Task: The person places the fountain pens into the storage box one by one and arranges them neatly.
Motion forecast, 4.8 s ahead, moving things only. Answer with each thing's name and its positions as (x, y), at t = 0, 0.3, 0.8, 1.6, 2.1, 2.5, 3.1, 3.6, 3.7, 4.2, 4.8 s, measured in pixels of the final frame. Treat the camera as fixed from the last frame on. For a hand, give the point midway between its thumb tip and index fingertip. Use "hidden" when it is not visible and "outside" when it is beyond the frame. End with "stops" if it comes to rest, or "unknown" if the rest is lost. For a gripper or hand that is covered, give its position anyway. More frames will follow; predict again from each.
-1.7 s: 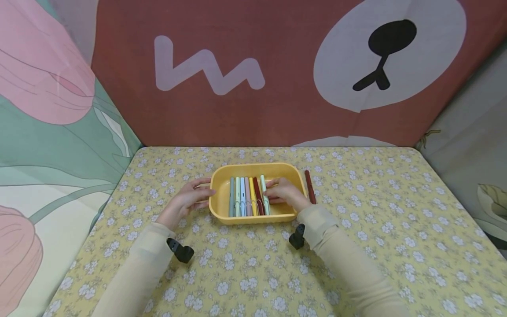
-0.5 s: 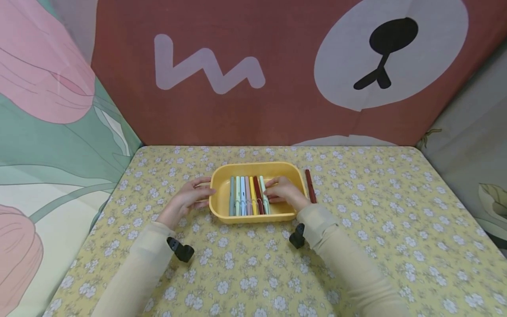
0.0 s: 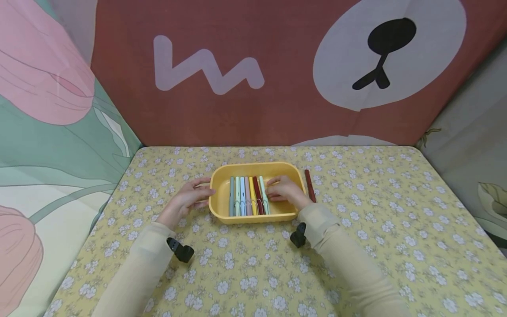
right hand: (268, 188) (270, 183) (276, 173) (305, 165) (311, 172) (314, 175) (314, 181) stops

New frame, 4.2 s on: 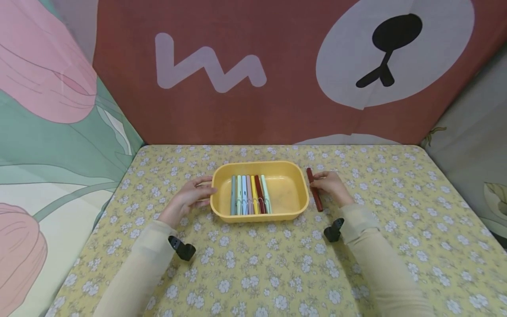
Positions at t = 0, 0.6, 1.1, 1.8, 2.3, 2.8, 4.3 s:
dark red fountain pen: (314, 189) (317, 187) (318, 181) (314, 168) (298, 171) (285, 177) (273, 189)
right hand: (314, 181) (316, 179) (318, 172) (317, 158) (299, 162) (285, 167) (272, 183)

